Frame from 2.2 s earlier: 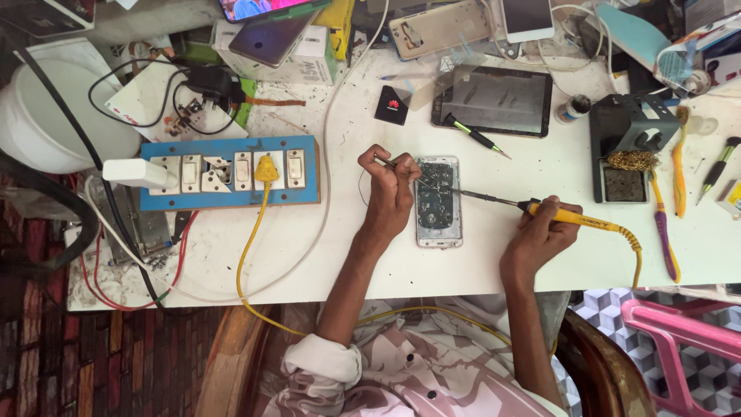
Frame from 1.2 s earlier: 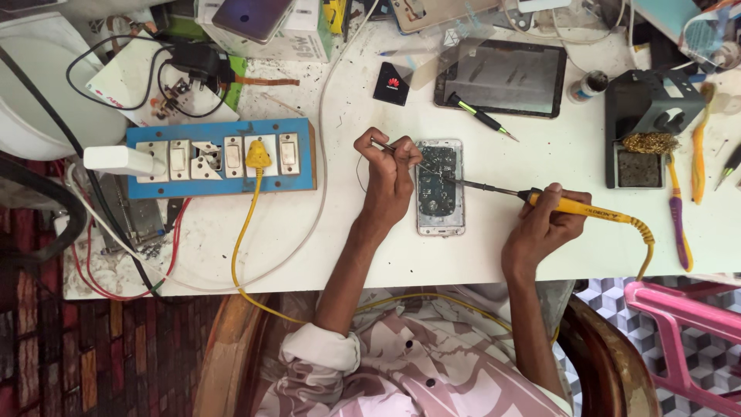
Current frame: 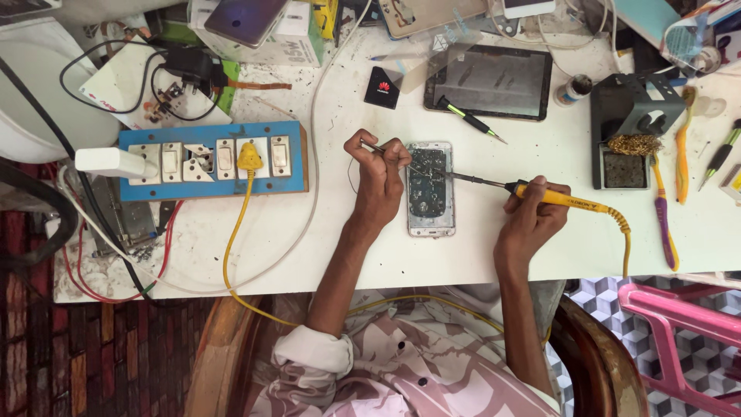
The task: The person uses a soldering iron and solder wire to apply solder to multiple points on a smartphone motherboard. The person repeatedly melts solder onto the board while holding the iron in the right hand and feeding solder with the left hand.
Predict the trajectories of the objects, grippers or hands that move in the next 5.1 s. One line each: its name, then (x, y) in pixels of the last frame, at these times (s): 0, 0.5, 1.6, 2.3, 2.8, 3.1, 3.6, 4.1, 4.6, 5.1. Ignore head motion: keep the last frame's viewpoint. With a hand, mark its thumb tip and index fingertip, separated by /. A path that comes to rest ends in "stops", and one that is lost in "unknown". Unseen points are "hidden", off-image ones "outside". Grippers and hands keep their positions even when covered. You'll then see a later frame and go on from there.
yellow soldering iron: (535, 192) (536, 192) (542, 225) (547, 207) (541, 201) (648, 202) outside (684, 42) (680, 38) (694, 46)
left hand: (394, 143)/(381, 146) (396, 142)/(383, 143) (398, 142)/(384, 143) (397, 133)/(383, 131) (400, 136)/(386, 137) (401, 141)/(387, 140) (402, 143)/(386, 142) (400, 147)/(384, 148) stops
right hand: (541, 179)/(532, 192) (544, 178)/(534, 192) (555, 212)/(549, 220) (556, 192)/(551, 200) (547, 184)/(545, 197) (670, 181)/(649, 200) outside (673, 40)/(688, 28) (683, 32)/(678, 34) (705, 32)/(682, 36)

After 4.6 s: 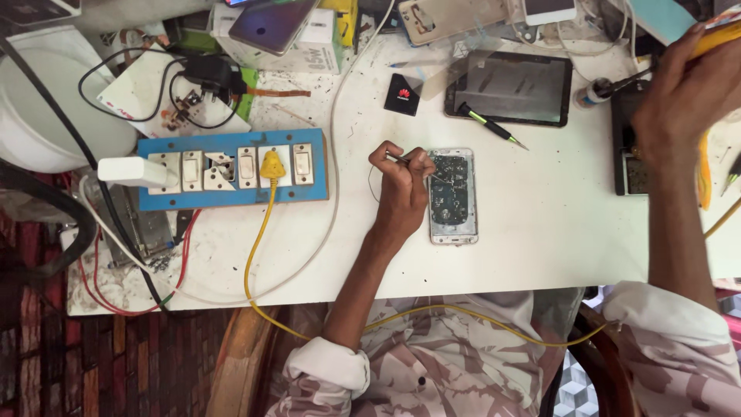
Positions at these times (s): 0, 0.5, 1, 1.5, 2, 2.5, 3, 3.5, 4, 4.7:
yellow soldering iron: (702, 44) (714, 52) (710, 49) (633, 188) (563, 210) (559, 209) (557, 205) (556, 203) (555, 200) (542, 226)
right hand: (705, 38)/(699, 41) (725, 39)/(701, 43) (701, 37)/(694, 45) (663, 173)/(636, 181) (582, 196)/(563, 206) (571, 196)/(556, 205) (565, 188)/(554, 201) (564, 186)/(552, 199) (562, 185)/(551, 200) (535, 206)/(541, 214)

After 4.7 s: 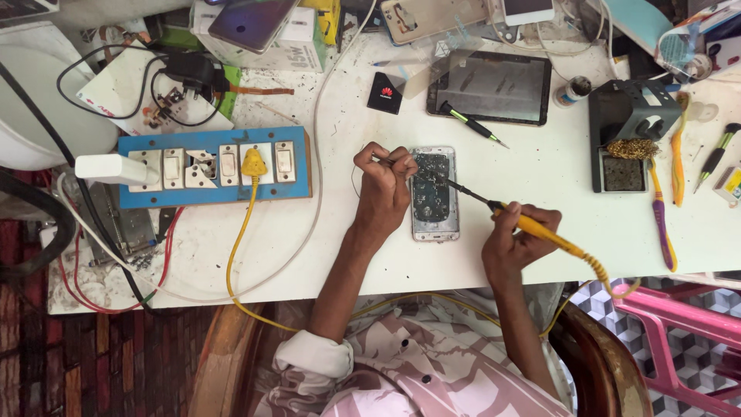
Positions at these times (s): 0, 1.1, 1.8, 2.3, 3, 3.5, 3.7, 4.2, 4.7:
yellow soldering iron: (523, 222) (522, 245) (708, 189) (553, 250) (491, 250) (467, 255) (460, 254) (464, 252) (473, 256)
right hand: (517, 203)/(523, 211) (514, 227)/(523, 231) outside/(699, 247) (538, 238)/(562, 238) (479, 235)/(494, 244) (452, 235)/(461, 252) (446, 230)/(461, 256) (450, 226)/(467, 254) (456, 228)/(475, 259)

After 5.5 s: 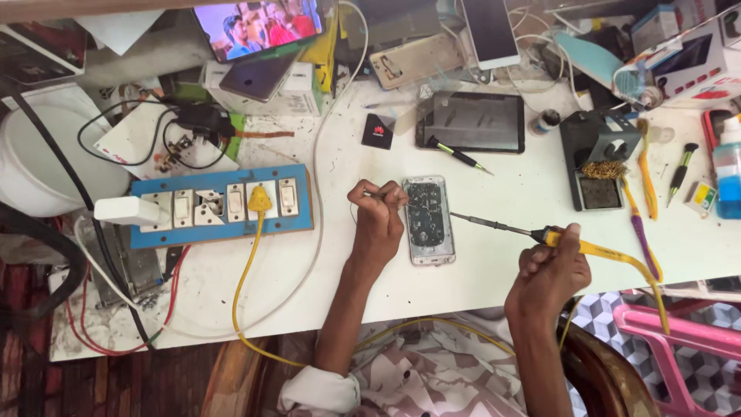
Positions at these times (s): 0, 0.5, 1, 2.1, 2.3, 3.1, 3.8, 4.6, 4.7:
yellow soldering iron: (558, 240) (542, 204) (535, 190) (536, 216) (535, 218) (530, 230) (524, 246) (538, 227) (536, 227)
right hand: (578, 229)/(553, 246) (559, 187)/(542, 201) (556, 170)/(555, 169) (554, 202)/(559, 201) (553, 206)/(554, 203) (550, 213)/(557, 214) (535, 235)/(547, 235) (551, 219)/(538, 221) (552, 217)/(536, 227)

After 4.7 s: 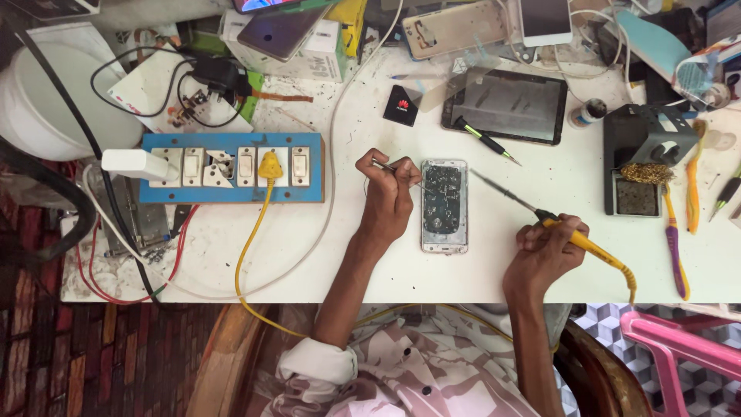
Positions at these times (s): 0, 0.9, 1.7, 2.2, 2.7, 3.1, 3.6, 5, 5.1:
left hand: (406, 162)/(391, 165) (406, 162)/(391, 167) (408, 169)/(393, 173) (409, 170)/(394, 170) (408, 175)/(394, 177) (410, 176)/(395, 176) (409, 174)/(395, 173) (396, 161)/(385, 153) (393, 157)/(381, 152)
right hand: (577, 219)/(558, 226) (578, 222)/(561, 233) (565, 216)/(549, 230) (566, 215)/(546, 228) (562, 218)/(545, 230) (563, 217)/(544, 234) (583, 228)/(558, 239) (555, 217)/(541, 229) (554, 216)/(542, 229)

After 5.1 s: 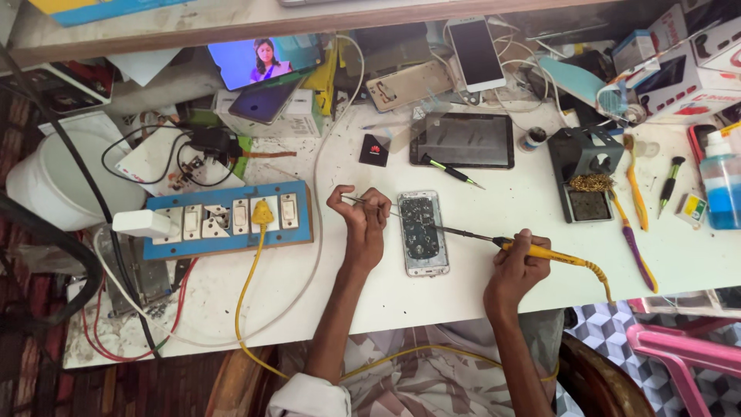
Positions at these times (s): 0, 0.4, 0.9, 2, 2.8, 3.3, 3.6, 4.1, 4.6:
metal tweezers: (369, 204) (388, 196) (386, 201) (387, 211) (391, 214) (388, 213) (387, 210) stops
left hand: (373, 195)/(362, 192) (390, 191)/(383, 179) (385, 197)/(380, 179) (390, 205)/(380, 195) (396, 210)/(388, 204) (395, 208)/(384, 200) (394, 205)/(383, 199) stops
right hand: (526, 230)/(518, 244) (528, 230)/(519, 246) (526, 231)/(518, 246) (526, 231)/(516, 248) (541, 237)/(526, 248) (533, 235)/(520, 247) (532, 233)/(519, 247) stops

